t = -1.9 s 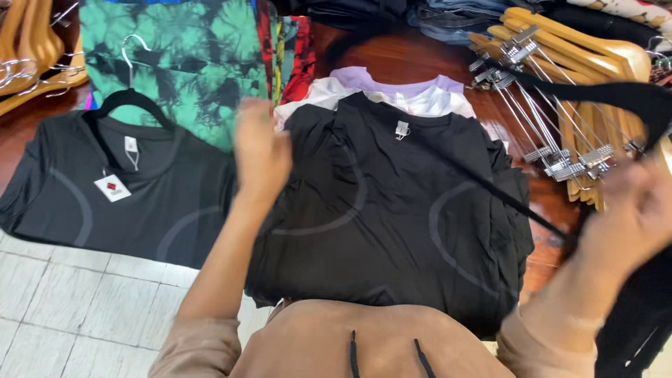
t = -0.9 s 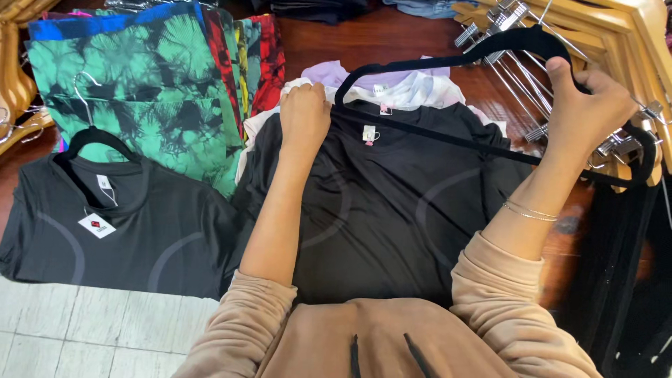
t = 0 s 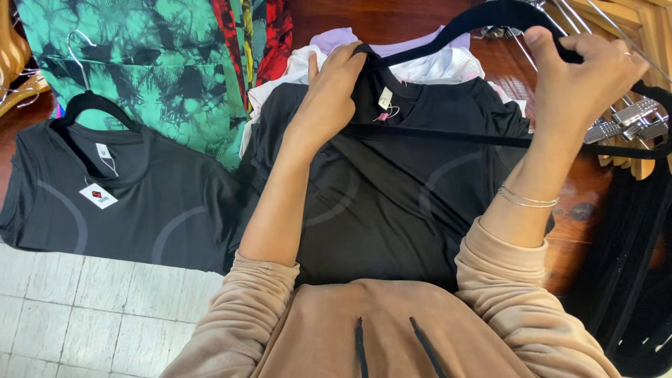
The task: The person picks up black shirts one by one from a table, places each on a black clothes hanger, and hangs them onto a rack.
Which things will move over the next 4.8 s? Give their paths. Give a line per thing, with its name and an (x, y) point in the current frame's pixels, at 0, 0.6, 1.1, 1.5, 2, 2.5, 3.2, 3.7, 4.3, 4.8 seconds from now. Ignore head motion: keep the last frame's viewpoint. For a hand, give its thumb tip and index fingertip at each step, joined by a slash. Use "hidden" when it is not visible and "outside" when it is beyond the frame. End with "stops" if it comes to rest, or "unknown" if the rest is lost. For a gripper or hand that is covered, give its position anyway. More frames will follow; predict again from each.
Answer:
black velvet hanger: (494, 68) (494, 59) (503, 67) (504, 65) (472, 63) (413, 63) (443, 10) (508, 49) (488, 37) (526, 30)
black T-shirt with grey arcs: (383, 194) (382, 190) (383, 192) (378, 187) (379, 190) (375, 186) (394, 186) (390, 199) (393, 188) (396, 187)
left hand: (324, 101)/(363, 56) (336, 72)/(363, 45) (362, 73)/(380, 43) (334, 66)/(347, 42) (322, 73)/(330, 71) (354, 67)/(345, 58) (348, 57)/(337, 44) (400, 81)/(388, 69) (378, 79)/(381, 91) (365, 79)/(361, 81)
right hand: (526, 29)/(555, 49) (515, 28)/(549, 39) (531, 30)/(563, 41) (541, 31)/(575, 35) (497, 29)/(527, 39) (442, 42)/(459, 40) (478, 135)/(496, 140) (466, 115)/(454, 112) (473, 112)/(464, 112) (519, 110)/(509, 111)

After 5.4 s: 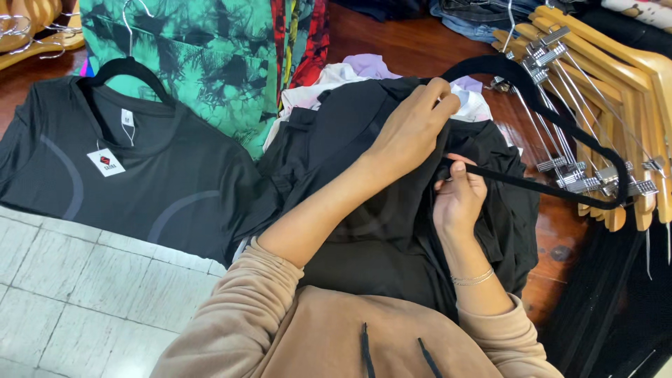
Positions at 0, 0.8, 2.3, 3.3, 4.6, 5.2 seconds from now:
black velvet hanger: (488, 105) (490, 94) (417, 228) outside outside outside
black T-shirt with grey arcs: (388, 205) (410, 200) (403, 336) outside outside outside
left hand: (429, 108)/(444, 110) (358, 91)/(346, 81) (243, 217)/(241, 209) outside outside outside
right hand: (459, 162)/(449, 159) (521, 208)/(545, 216) outside outside outside outside

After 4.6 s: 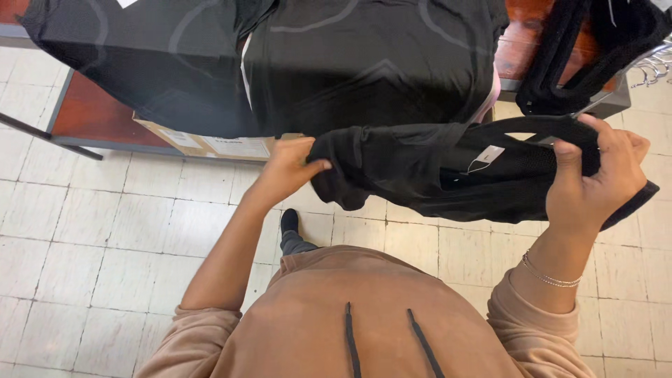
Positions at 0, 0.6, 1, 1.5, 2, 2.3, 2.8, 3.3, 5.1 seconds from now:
black velvet hanger: (520, 131) (492, 130) (517, 139) (516, 140) (484, 164) (493, 168) (525, 139) (542, 136) hidden
black T-shirt with grey arcs: (441, 178) (427, 179) (435, 182) (430, 180) (438, 198) (447, 194) (443, 182) (442, 178) (200, 124)
left hand: (328, 162)/(324, 150) (316, 117)/(334, 112) (317, 143)/(324, 158) (317, 122)/(313, 131) (376, 144)/(367, 152) (376, 156)/(366, 166) (352, 124)/(353, 117) (334, 127)/(334, 102) unknown
right hand: (561, 136)/(581, 120) (513, 132)/(528, 121) (546, 138)/(563, 127) (557, 142)/(571, 137) (505, 152)/(517, 159) (506, 156)/(517, 158) (551, 147)/(570, 141) (575, 145)/(600, 136) (434, 151)/(425, 150)

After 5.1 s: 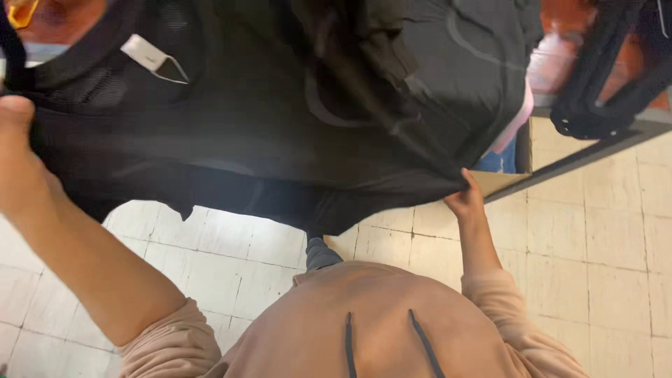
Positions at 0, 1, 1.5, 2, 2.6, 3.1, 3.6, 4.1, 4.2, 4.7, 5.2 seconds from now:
black velvet hanger: hidden (172, 96) (29, 109) outside outside outside outside outside outside outside outside
black T-shirt with grey arcs: (231, 136) (170, 121) (52, 110) outside outside outside outside outside outside outside outside
black T-shirt with white logo tag: (188, 66) (188, 66) (234, 51) (142, 86) outside outside outside outside outside outside outside
right hand: (460, 169)/(451, 167) (216, 91)/(222, 86) outside (30, 13)/(30, 5) outside outside outside outside outside outside outside

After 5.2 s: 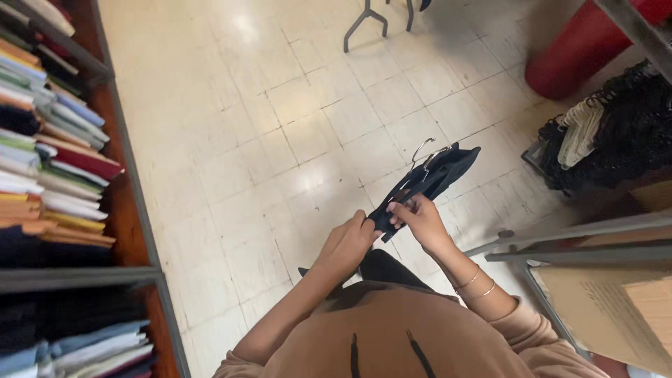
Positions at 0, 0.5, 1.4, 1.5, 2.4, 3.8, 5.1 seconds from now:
black velvet hanger: (397, 189) outside outside outside outside hidden hidden
black T-shirt with grey arcs: (404, 187) outside outside outside outside hidden hidden
black T-shirt with white logo tag: (430, 184) (409, 16) outside outside outside hidden hidden
black velvet hanger: (410, 191) outside outside outside outside hidden hidden
left hand: (379, 235)/(367, 235) (367, 30)/(358, 35) outside outside (362, 27)/(371, 16) outside outside
right hand: (393, 206)/(392, 201) (379, 15)/(380, 20) outside outside outside outside outside

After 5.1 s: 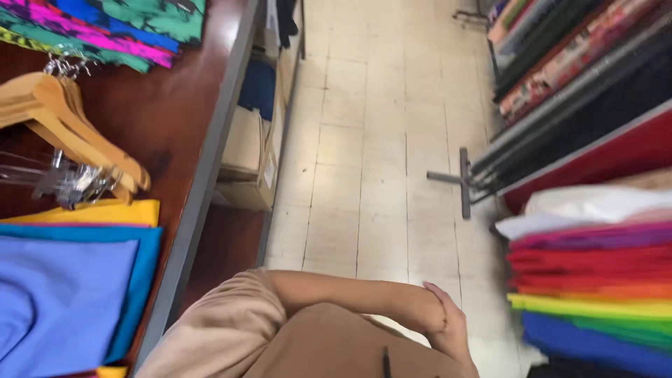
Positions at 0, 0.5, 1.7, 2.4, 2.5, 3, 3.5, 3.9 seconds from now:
left hand: (422, 307)/(419, 311) (315, 71)/(327, 63) outside outside outside outside outside outside
right hand: (427, 322)/(422, 287) (315, 59)/(300, 51) outside outside outside outside outside outside

